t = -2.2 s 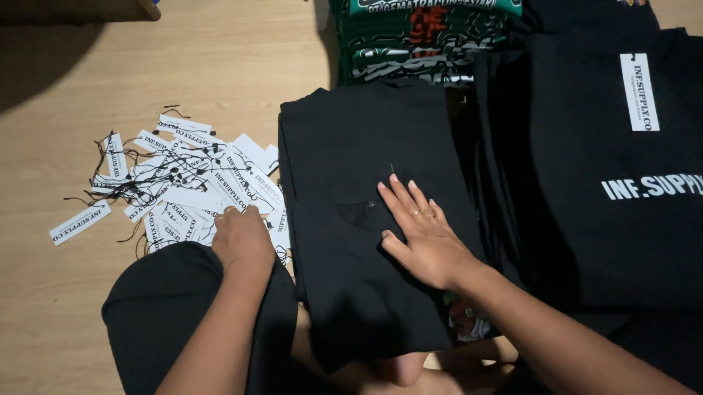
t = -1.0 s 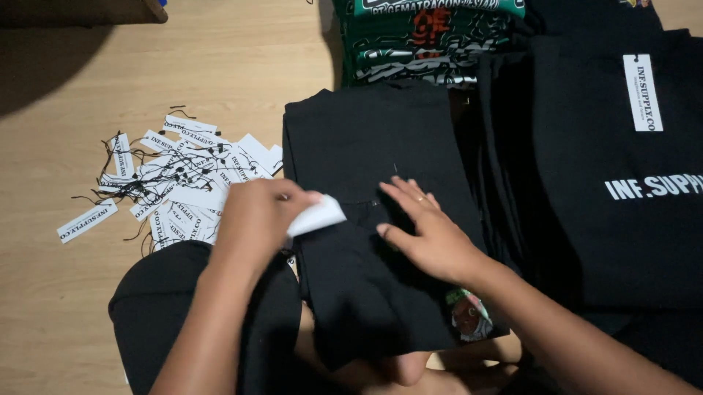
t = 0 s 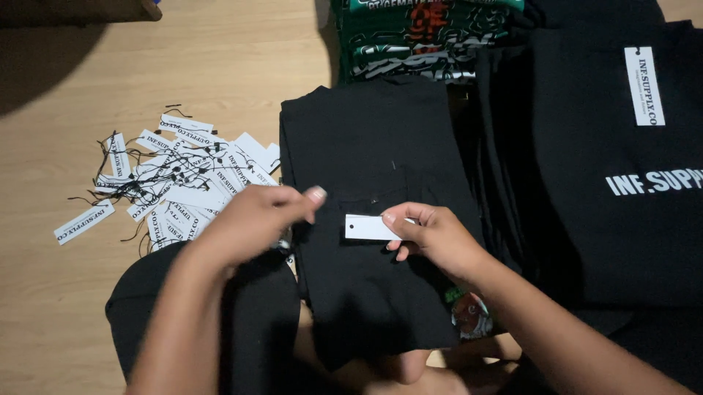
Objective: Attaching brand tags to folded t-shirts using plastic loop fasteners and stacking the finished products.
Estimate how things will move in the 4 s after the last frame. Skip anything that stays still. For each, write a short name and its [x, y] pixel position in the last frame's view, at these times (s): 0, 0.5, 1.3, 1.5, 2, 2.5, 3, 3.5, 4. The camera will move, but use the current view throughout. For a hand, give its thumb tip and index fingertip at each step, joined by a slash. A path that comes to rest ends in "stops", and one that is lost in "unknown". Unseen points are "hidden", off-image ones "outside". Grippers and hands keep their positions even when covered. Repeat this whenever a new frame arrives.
white INF.SUPPLY.CO brand tag: [378, 227] [378, 236] [408, 216] [405, 217] [393, 197] [376, 221] [378, 222] [383, 222] [376, 227]
left hand: [317, 196]/[314, 223] [254, 139]/[262, 162] [378, 202]/[371, 194] [383, 205]/[386, 204] [385, 196]/[380, 197] [359, 182]/[359, 185] [372, 187]/[367, 190] [363, 189]/[362, 190] [365, 187]/[367, 194]
right hand: [389, 221]/[378, 221] [384, 226]/[378, 213] [409, 213]/[402, 195] [408, 214]/[400, 196] [399, 196]/[387, 192] [368, 211]/[363, 201] [375, 205]/[366, 202] [364, 211]/[362, 197] [366, 207]/[364, 186]

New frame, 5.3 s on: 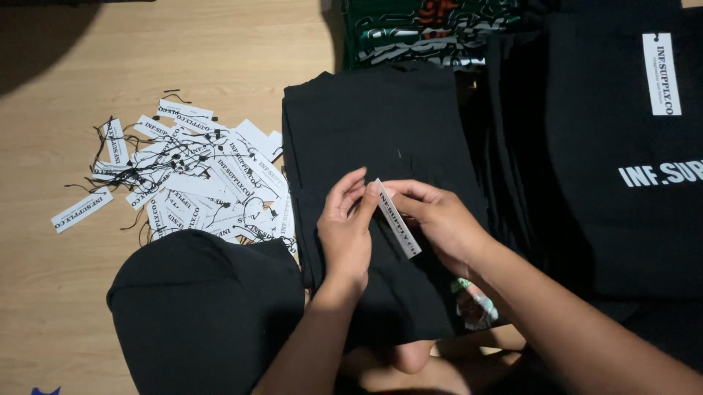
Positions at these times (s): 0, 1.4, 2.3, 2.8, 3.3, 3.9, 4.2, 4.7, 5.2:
white INF.SUPPLY.CO brand tag: [397, 218] [393, 214] [368, 264] [355, 242] stops
black string loop fastener: hidden [386, 183] [404, 171] [397, 178] [404, 182] [369, 172] [374, 165] [372, 167] [372, 171]
left hand: [379, 183]/[364, 172] [359, 183]/[369, 182] [398, 185]/[391, 164] [406, 177]/[395, 171] [408, 191]/[401, 185] [367, 173]/[366, 174] [372, 165]/[371, 167] [370, 167]/[370, 170] [368, 168]/[367, 173]
right hand: [384, 195]/[377, 187] [429, 174]/[424, 175] [416, 181]/[412, 162] [399, 179]/[400, 173] [407, 185]/[404, 181] [391, 172]/[381, 154] [387, 167]/[391, 159] [396, 178]/[403, 164] [397, 163]/[392, 154]

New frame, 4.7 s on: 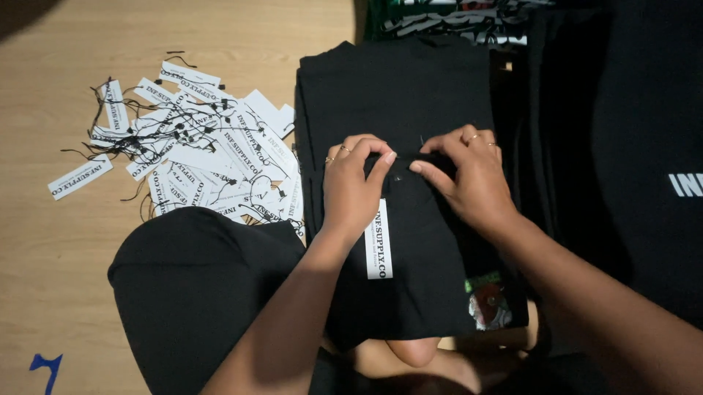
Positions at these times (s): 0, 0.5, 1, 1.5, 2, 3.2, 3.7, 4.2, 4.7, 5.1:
left hand: [390, 154]/[390, 158] [388, 155]/[386, 160] [375, 159]/[374, 162] [371, 161]/[371, 167] [382, 162]/[380, 173] [389, 181]/[388, 180] [385, 179]/[384, 178] [387, 177]/[388, 178] [386, 174]/[386, 174] [381, 174]/[385, 176]
right hand: [417, 167]/[425, 153] [420, 152]/[415, 141] [403, 181]/[398, 174] [401, 188]/[392, 177] [407, 179]/[403, 171] [404, 187]/[399, 181] [407, 177]/[401, 170] stops

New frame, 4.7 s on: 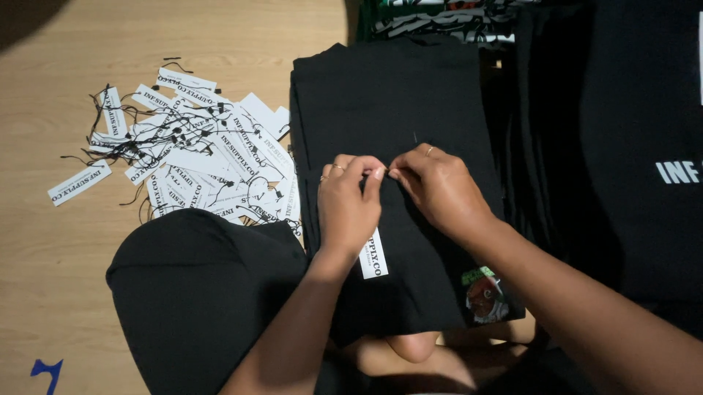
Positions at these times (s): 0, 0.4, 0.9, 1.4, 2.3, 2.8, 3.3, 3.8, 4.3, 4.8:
black string loop fastener: hidden hidden hidden hidden [389, 172] [398, 161] [393, 170] stops
right hand: [397, 172]/[394, 168] [397, 173]/[394, 169] [399, 174]/[395, 170] [398, 173]/[393, 169] [394, 171]/[392, 167] [403, 174]/[404, 155] [400, 172]/[402, 172] stops

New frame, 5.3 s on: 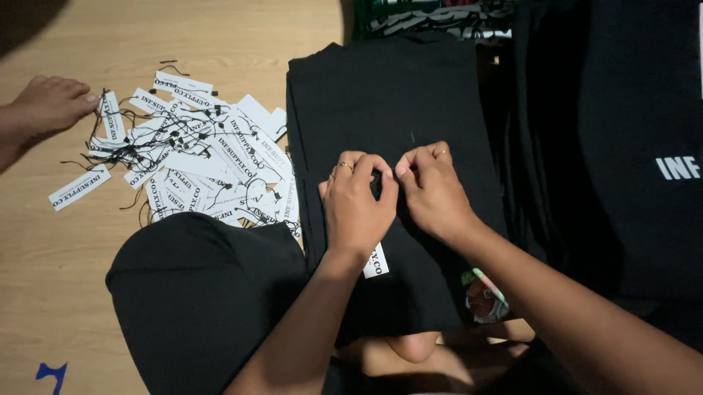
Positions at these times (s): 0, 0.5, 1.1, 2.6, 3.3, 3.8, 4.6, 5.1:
white INF.SUPPLY.CO brand tag: [376, 258] [376, 258] [372, 251] [399, 218] [408, 218] [392, 216] [409, 218] [398, 216]
left hand: [386, 174]/[385, 175] [387, 175]/[390, 169] [387, 176]/[380, 173] [395, 194]/[377, 188] [402, 191]/[381, 187] [383, 182]/[379, 178] [402, 204]/[379, 184] [400, 217]/[375, 198]
right hand: [402, 168]/[402, 174] [403, 167]/[400, 169] [442, 142]/[434, 142] [423, 210]/[427, 200] [437, 210]/[433, 206] [434, 207]/[431, 208] [442, 212]/[439, 203] [434, 175]/[426, 167]

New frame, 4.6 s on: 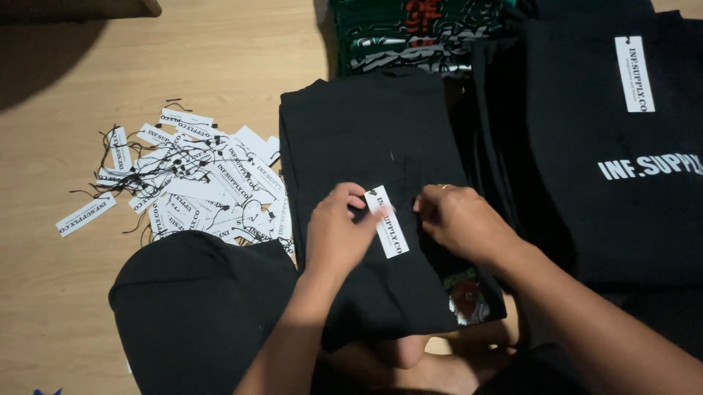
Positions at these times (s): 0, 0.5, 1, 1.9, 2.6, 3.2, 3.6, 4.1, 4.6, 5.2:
white INF.SUPPLY.CO brand tag: [387, 222] [380, 223] [380, 226] [381, 224] [378, 216] [383, 220] [374, 218] [368, 217] stops
left hand: [383, 214]/[363, 198] [383, 227]/[361, 212] [383, 228]/[364, 213] [390, 226]/[373, 211] [401, 254]/[377, 227] [396, 261]/[373, 229] [394, 260]/[361, 202] [389, 246]/[350, 175] [364, 203]/[361, 181] [366, 201]/[355, 187]
right hand: [422, 222]/[419, 214] [412, 189]/[404, 182] [399, 206]/[393, 202] [399, 243]/[391, 224] [395, 240]/[396, 226] [404, 253]/[407, 230] [393, 244]/[393, 210] [395, 233]/[377, 218] [383, 238]/[380, 227] [384, 236]/[382, 224]

